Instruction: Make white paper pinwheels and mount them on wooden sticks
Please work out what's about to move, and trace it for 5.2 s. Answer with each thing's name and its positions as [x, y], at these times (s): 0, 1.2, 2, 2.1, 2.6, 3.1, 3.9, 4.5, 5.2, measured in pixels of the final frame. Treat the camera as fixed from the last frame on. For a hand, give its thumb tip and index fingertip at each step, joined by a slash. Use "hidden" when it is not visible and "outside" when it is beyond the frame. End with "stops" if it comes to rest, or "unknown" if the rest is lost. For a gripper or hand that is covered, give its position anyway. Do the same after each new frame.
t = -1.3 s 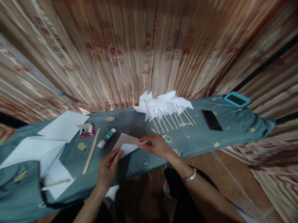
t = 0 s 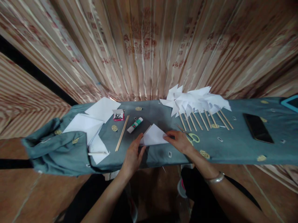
left hand: [144, 146]/[143, 135] [157, 159]/[156, 145] [156, 158]/[155, 144] [157, 159]/[156, 145] [144, 146]/[144, 136] [142, 147]/[145, 141] [143, 147]/[144, 142] [143, 148]/[145, 142] [146, 152]/[145, 142]

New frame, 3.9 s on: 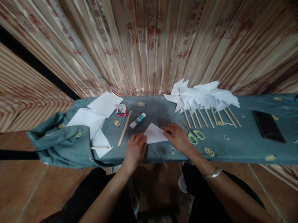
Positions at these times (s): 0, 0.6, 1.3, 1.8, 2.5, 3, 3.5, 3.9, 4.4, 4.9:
left hand: [145, 143]/[147, 138] [145, 144]/[148, 138] [149, 148]/[148, 138] [150, 150]/[148, 138] [155, 153]/[153, 139] [153, 156]/[149, 141] [151, 158]/[149, 143] [143, 162]/[140, 146] stops
right hand: [165, 132]/[164, 134] [165, 131]/[164, 134] [164, 133]/[163, 131] [156, 139]/[155, 134] [153, 140]/[152, 133] [151, 140]/[152, 133] [167, 138]/[165, 130] [176, 137]/[172, 130] [178, 136]/[172, 129] [166, 146]/[158, 142]

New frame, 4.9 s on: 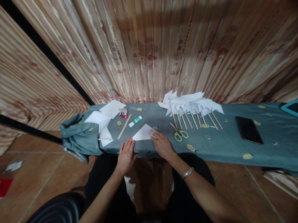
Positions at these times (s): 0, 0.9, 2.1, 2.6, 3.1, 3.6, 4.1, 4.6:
white square paper sheet: [145, 133] [146, 133] [149, 130] [144, 137] [152, 146] [150, 140] stops
left hand: [135, 153]/[135, 140] [135, 152]/[135, 140] [140, 149]/[132, 137] [138, 147]/[143, 141] [143, 154]/[150, 152] [144, 148]/[147, 146] [143, 147]/[143, 137] [151, 156]/[154, 143]
right hand: [155, 142]/[150, 139] [157, 135]/[156, 132] [155, 139]/[154, 139] [151, 146]/[146, 145] [166, 144]/[157, 141] [160, 145]/[159, 145] [159, 140]/[162, 143] [159, 138]/[161, 142]

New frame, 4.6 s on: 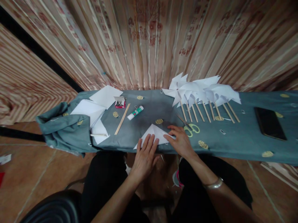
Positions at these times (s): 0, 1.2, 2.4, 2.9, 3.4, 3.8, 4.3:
left hand: [156, 154]/[159, 140] [159, 155]/[158, 139] [139, 153]/[139, 140] [140, 152]/[139, 138] [139, 152]/[138, 139] [137, 152]/[132, 138] [138, 150]/[133, 136]
right hand: [165, 133]/[167, 138] [160, 139]/[165, 130] [178, 138]/[173, 133] [167, 141]/[161, 134] [169, 148]/[164, 141] [174, 141]/[174, 131] [158, 134]/[159, 130]

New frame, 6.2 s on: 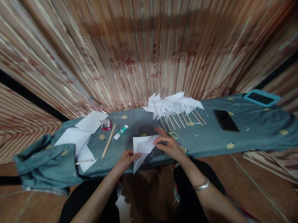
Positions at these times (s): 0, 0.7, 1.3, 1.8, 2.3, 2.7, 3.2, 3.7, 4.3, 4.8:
white square paper sheet: [143, 147] [132, 136] [123, 130] [119, 125] [124, 125] [126, 125] [128, 125] stops
green-handled scissors: [170, 134] [167, 138] [162, 150] [147, 137] [147, 145] stops
left hand: [143, 153]/[143, 157] [124, 140]/[125, 136] [115, 132]/[115, 128] [110, 128]/[110, 123] [117, 127]/[117, 126] [120, 128]/[119, 127] [121, 129]/[120, 127] [121, 129]/[120, 126] [121, 129]/[121, 128] [123, 130]/[122, 128]
right hand: [154, 145]/[154, 145] [169, 141]/[166, 136] [165, 155]/[164, 152] [143, 136]/[140, 136] [142, 149]/[141, 146] [143, 150]/[141, 146] [143, 150]/[142, 146] [143, 151]/[141, 147] stops

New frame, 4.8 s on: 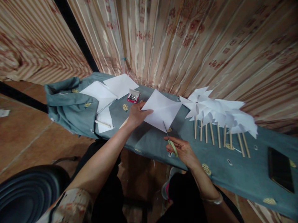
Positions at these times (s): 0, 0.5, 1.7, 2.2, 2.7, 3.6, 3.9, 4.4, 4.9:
white square paper sheet: [162, 110] [163, 113] [164, 116] [164, 115] [164, 115] [166, 118] stops
left hand: [153, 111]/[152, 108] [155, 113]/[154, 110] [155, 115]/[155, 112] [155, 115]/[155, 112] [155, 115]/[154, 112] [158, 119]/[156, 116] stops

